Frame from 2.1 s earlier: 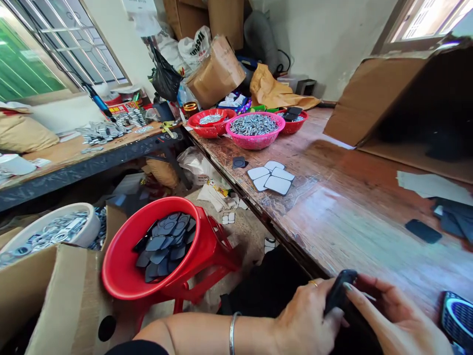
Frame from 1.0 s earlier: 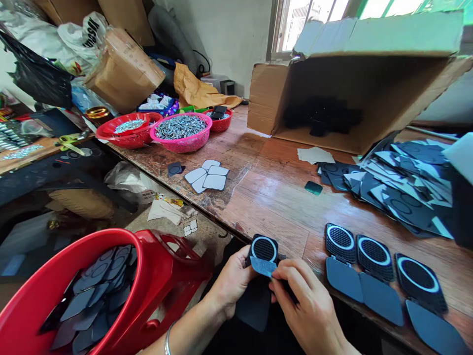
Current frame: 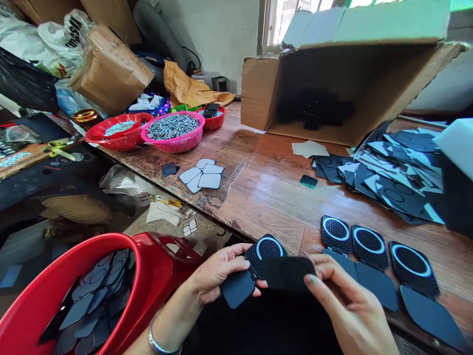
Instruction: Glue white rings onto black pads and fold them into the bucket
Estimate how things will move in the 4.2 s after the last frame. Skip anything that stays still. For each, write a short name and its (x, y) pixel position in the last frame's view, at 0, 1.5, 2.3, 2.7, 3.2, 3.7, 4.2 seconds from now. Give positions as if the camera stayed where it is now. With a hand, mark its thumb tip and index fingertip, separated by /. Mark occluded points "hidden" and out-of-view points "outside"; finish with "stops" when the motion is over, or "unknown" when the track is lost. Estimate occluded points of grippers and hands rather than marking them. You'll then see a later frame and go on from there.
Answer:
black hinged charger base with white ring: (251, 271) (246, 294) stops
black cover pad with embossed circle: (288, 273) (270, 282) stops
left hand: (254, 266)/(261, 251) (249, 290)/(269, 273) (250, 289)/(270, 274) (255, 280)/(269, 273) (257, 281)/(269, 274) (256, 281)/(268, 268) (257, 285)/(271, 271)
right hand: (306, 278)/(311, 291) (282, 273)/(289, 288) stops

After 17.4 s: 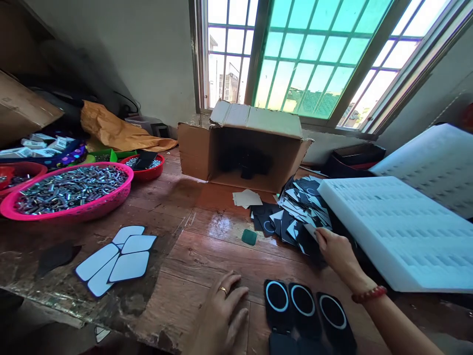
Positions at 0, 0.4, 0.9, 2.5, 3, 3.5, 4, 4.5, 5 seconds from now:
black hinged charger base with white ring: (279, 319) (279, 319) (279, 319) (279, 319) (279, 319) (279, 319) (281, 323) (235, 313) (241, 354)
black cover pad with embossed circle: hidden hidden hidden (242, 326) (268, 313) (275, 318) (321, 299) (293, 316) (268, 329)
black adhesive pad sheet: (310, 243) (250, 277) (264, 314) (240, 301) (202, 271) stops
left hand: (240, 308)/(248, 291) (254, 301)/(258, 287) (272, 309)/(276, 308) (229, 287)/(229, 301) (200, 260)/(196, 257) (268, 317)/(265, 323) outside/(299, 341) (243, 332)/(235, 278) outside/(263, 322)
right hand: (314, 233)/(309, 237) (264, 329)/(249, 315) (276, 307)/(268, 302) (247, 337)/(233, 344) (282, 316)/(281, 317) (292, 313)/(297, 277) (337, 298)/(334, 297) (306, 309)/(303, 312) (277, 311)/(279, 315)

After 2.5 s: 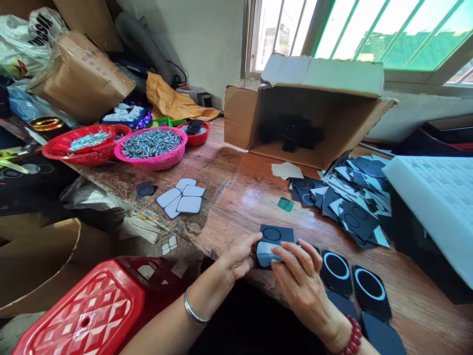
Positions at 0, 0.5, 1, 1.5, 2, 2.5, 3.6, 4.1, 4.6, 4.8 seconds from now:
black hinged charger base with white ring: (309, 281) (309, 281) (309, 281) (311, 275) (268, 257) (273, 280) (274, 285) (274, 285) stops
black cover pad with embossed circle: (277, 258) (302, 258) (309, 262) (361, 263) (326, 268) (301, 268) (295, 273) stops
black adhesive pad sheet: (274, 246) (241, 219) stops
left hand: (267, 232)/(266, 242) (241, 209)/(238, 207) (302, 260)/(298, 263) (328, 314)/(326, 289) (275, 268)/(269, 231) (280, 280)/(295, 264) (279, 285)/(298, 270) (281, 284)/(296, 270) (287, 281)/(297, 271) (287, 283)/(299, 271)
right hand: (281, 266)/(268, 267) (317, 261)/(314, 264) (328, 263)/(338, 239) (384, 265)/(378, 268) (343, 264)/(338, 269) (312, 257)/(312, 263) (306, 262)/(305, 267) (305, 262)/(306, 271) (304, 266)/(304, 275) (306, 268)/(306, 279)

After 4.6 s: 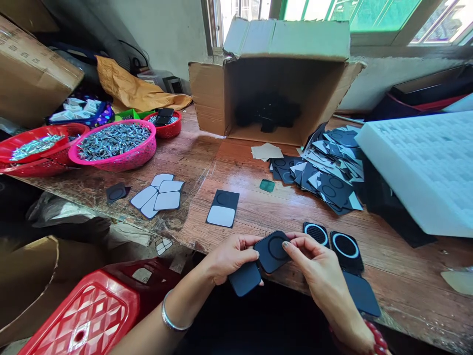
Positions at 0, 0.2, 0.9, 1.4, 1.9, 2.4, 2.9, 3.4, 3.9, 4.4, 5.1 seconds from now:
black hinged charger base with white ring: (256, 266) (257, 268) (259, 271) (262, 275) (268, 275) (276, 275) (274, 282) (235, 244) (189, 218) stops
black cover pad with embossed circle: (273, 250) (273, 251) (275, 254) (278, 259) (285, 258) (290, 256) (287, 263) (243, 224) (194, 206) stops
black adhesive pad sheet: (222, 209) (222, 209) (222, 209) (222, 209) (222, 209) (222, 209) (222, 209) (222, 209) (223, 209) (230, 223) (260, 265)
left hand: (267, 259)/(278, 247) (267, 261)/(279, 247) (268, 264)/(282, 249) (272, 268)/(286, 252) (280, 267)/(285, 250) (294, 277)/(288, 265) (278, 251)/(281, 272) (233, 226)/(237, 241) (188, 211)/(188, 202) (222, 218)/(222, 209) (272, 247)/(272, 247)
right hand: (283, 242)/(285, 250) (285, 244)/(286, 253) (286, 245)/(289, 256) (289, 252)/(296, 260) (289, 254)/(303, 242) (299, 252)/(294, 254) (290, 237)/(293, 259) (269, 225)/(264, 238) (225, 205)/(230, 193) (242, 212)/(249, 214) (270, 241)/(265, 246)

